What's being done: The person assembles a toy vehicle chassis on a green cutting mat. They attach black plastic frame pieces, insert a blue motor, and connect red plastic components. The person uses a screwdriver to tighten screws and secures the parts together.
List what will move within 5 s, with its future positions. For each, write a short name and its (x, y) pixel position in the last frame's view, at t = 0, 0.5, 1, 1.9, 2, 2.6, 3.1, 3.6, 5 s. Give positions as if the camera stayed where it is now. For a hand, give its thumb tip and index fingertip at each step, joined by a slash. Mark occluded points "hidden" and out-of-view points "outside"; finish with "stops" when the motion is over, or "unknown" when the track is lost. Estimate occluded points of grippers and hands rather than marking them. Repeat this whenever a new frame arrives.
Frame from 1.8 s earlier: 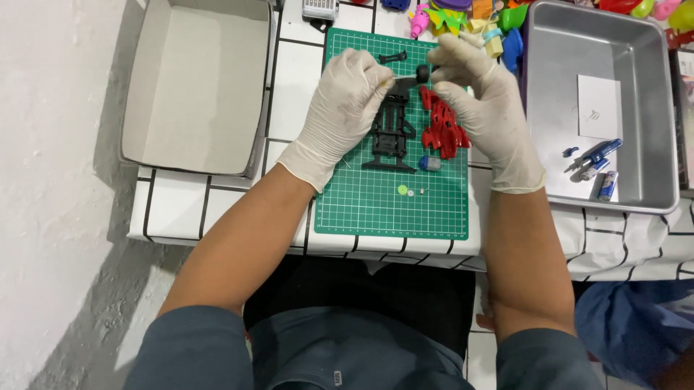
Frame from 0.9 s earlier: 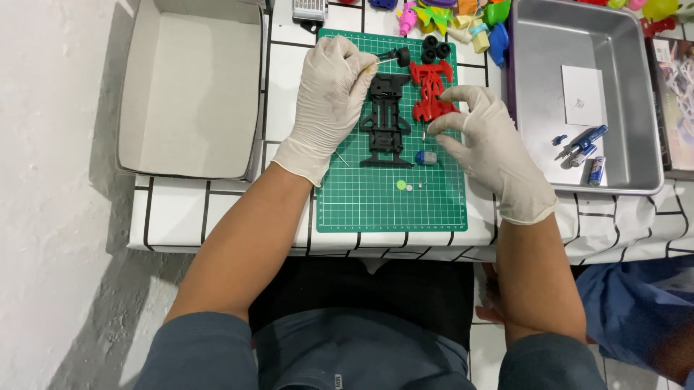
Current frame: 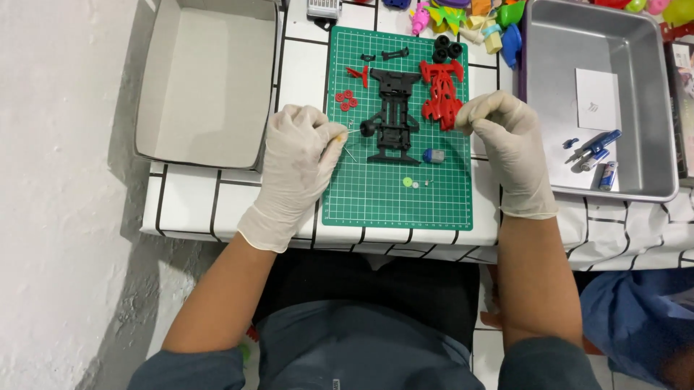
black wheel on metal axle: (365, 129) (366, 146) hidden hidden hidden hidden hidden hidden hidden
small metal contact strip: (452, 125) (445, 136) (439, 125) (404, 113) (404, 113) (403, 114) (404, 124) (398, 122) (404, 122)
left hand: (345, 135)/(341, 139) (350, 152)/(348, 146) (380, 131)/(382, 114) (406, 115)/(400, 103) (405, 115)/(400, 102) (401, 111)/(397, 104) (386, 116)/(387, 103) (384, 119)/(380, 109) (384, 118)/(385, 104)
right hand: (466, 121)/(472, 121) (441, 144)/(440, 123) (436, 122)/(432, 109) (408, 117)/(411, 112) (406, 119)/(408, 112) (407, 118)/(408, 108) (406, 127)/(407, 130) (399, 125)/(402, 130) (419, 116)/(403, 120)

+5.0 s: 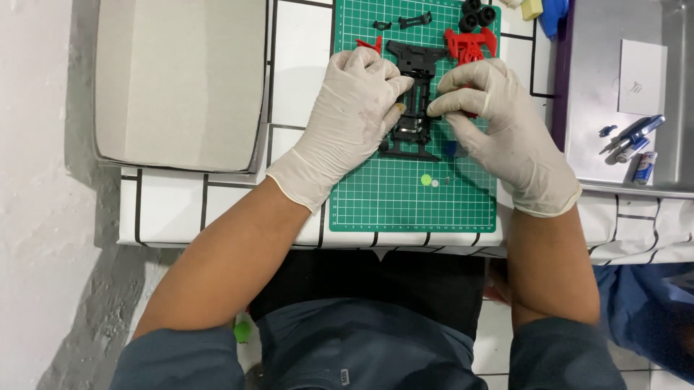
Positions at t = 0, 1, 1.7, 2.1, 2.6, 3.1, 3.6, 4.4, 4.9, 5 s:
small metal contact strip: (430, 116) (450, 99) (429, 95) (436, 101) (435, 105) (432, 101) (405, 119) (403, 118) (403, 111) (401, 111)
left hand: (401, 105)/(404, 88) (422, 92)/(432, 73) (417, 88)/(427, 82) (428, 97)/(433, 97) (430, 100)/(438, 97) (416, 101)/(430, 68) (387, 105)/(390, 90) (386, 102)/(384, 88) (385, 107)/(392, 90) (384, 106)/(393, 88)
right hand: (449, 108)/(430, 113) (451, 96)/(454, 104) (432, 95)/(430, 91) (436, 105)/(436, 97) (436, 110)/(438, 101) (435, 99)/(437, 99) (406, 125)/(404, 121) (407, 122)/(406, 118) (405, 116)/(403, 107) (403, 117)/(401, 107)

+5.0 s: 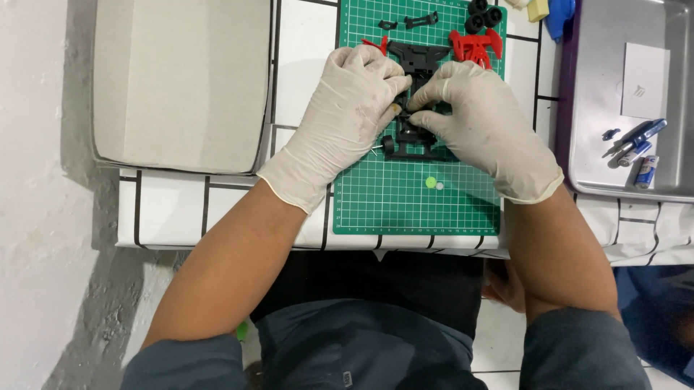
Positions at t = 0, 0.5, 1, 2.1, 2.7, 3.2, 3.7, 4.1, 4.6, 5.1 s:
blue and silver motor: (463, 152) (463, 152) (463, 152) (463, 152) (463, 152) (463, 152) (463, 155) (478, 164) (464, 173) (454, 176)
small metal contact strip: (410, 113) (409, 114) (410, 115) (414, 129) (414, 129) (414, 129) (414, 129) hidden hidden hidden
left hand: (392, 107)/(402, 89) (393, 105)/(402, 88) (393, 105)/(402, 87) (406, 97)/(415, 75) (398, 51)/(405, 47) (394, 48)/(406, 32) (410, 70)/(415, 64) (472, 178)/(480, 134) (470, 184)/(471, 162) (459, 184)/(447, 160)
right hand: (412, 119)/(409, 108) (414, 121)/(411, 110) (416, 122)/(414, 106) (465, 86)/(444, 85) (519, 54)/(529, 80) (502, 122)/(495, 117) (464, 164)/(463, 142) (497, 173)/(484, 147) (462, 186)/(468, 163) (448, 183)/(458, 162)

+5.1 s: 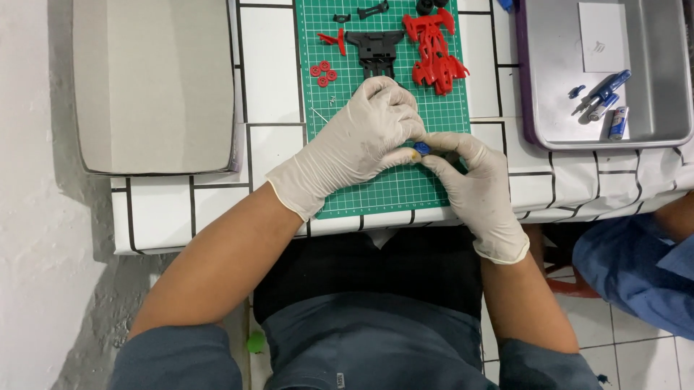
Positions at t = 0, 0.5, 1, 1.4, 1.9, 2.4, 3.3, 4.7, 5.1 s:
blue and silver motor: (422, 149) (421, 154) (415, 155) (415, 159) (416, 161) (414, 117) (406, 94) (378, 107) (379, 107)
small white pinion gear: hidden hidden hidden hidden hidden (426, 133) (411, 116) hidden hidden
left hand: (426, 155)/(411, 134) (426, 163)/(409, 142) (424, 165)/(409, 145) (428, 165)/(407, 145) (426, 174)/(407, 150) (425, 140)/(423, 118) (409, 106)/(407, 75) (366, 96)/(375, 82) (363, 96)/(377, 79)
right hand: (415, 156)/(420, 134) (428, 148)/(425, 135) (414, 147)/(418, 148) (420, 155)/(424, 157) (419, 153)/(423, 154) (447, 114)/(429, 112) (419, 97)/(413, 97) (377, 112)/(375, 100) (381, 111)/(380, 106)

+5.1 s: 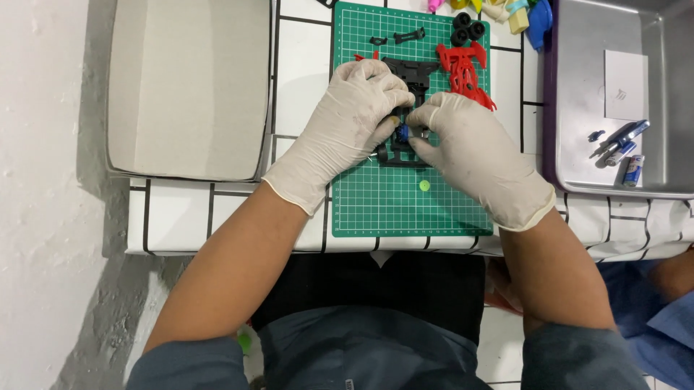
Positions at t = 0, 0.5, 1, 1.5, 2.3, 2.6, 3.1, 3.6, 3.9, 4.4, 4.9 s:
left hand: (394, 121)/(411, 107) (394, 120)/(405, 111) (396, 120)/(407, 107) (407, 116)/(411, 104) (398, 98)/(403, 91) (398, 102)/(402, 92) (396, 93)/(402, 83) (381, 64)/(389, 15) (393, 69)/outside (392, 114)/(356, 11) (373, 118)/(381, 25)
right hand: (411, 138)/(410, 133) (410, 136)/(417, 141) (411, 139)/(404, 128) (442, 107)/(435, 100) (433, 104)/(420, 97) (435, 103)/(420, 93) (441, 102)/(421, 91) (500, 68)/(501, 27) (503, 59)/outside (523, 54)/outside (529, 51)/(566, 10)

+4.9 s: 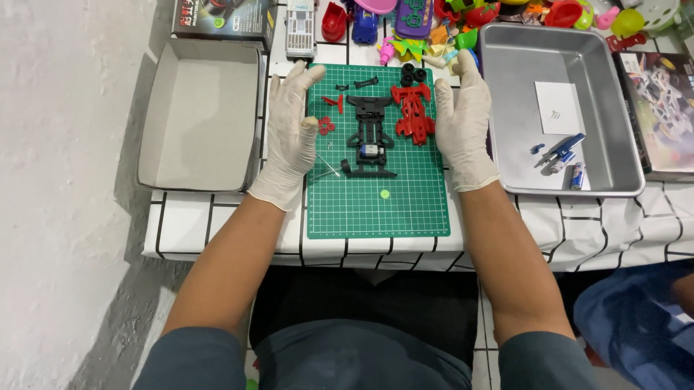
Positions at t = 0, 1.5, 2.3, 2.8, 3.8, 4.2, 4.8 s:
small red T-shaped plastic part: (335, 103) (335, 103) (335, 103) (335, 103) (335, 103) (339, 98) (403, 102)
left hand: (308, 125)/(322, 70) (292, 93)/(278, 125) (293, 92)/(276, 122) (291, 88)/(277, 122) (326, 93)/(319, 87) (330, 96)/(329, 100) (398, 91)/(395, 100)
right hand: (444, 82)/(465, 52) (454, 91)/(466, 116) (454, 93)/(461, 129) (462, 92)/(470, 124) (455, 86)/(454, 59) (447, 89)/(435, 79) (407, 104)/(407, 99)

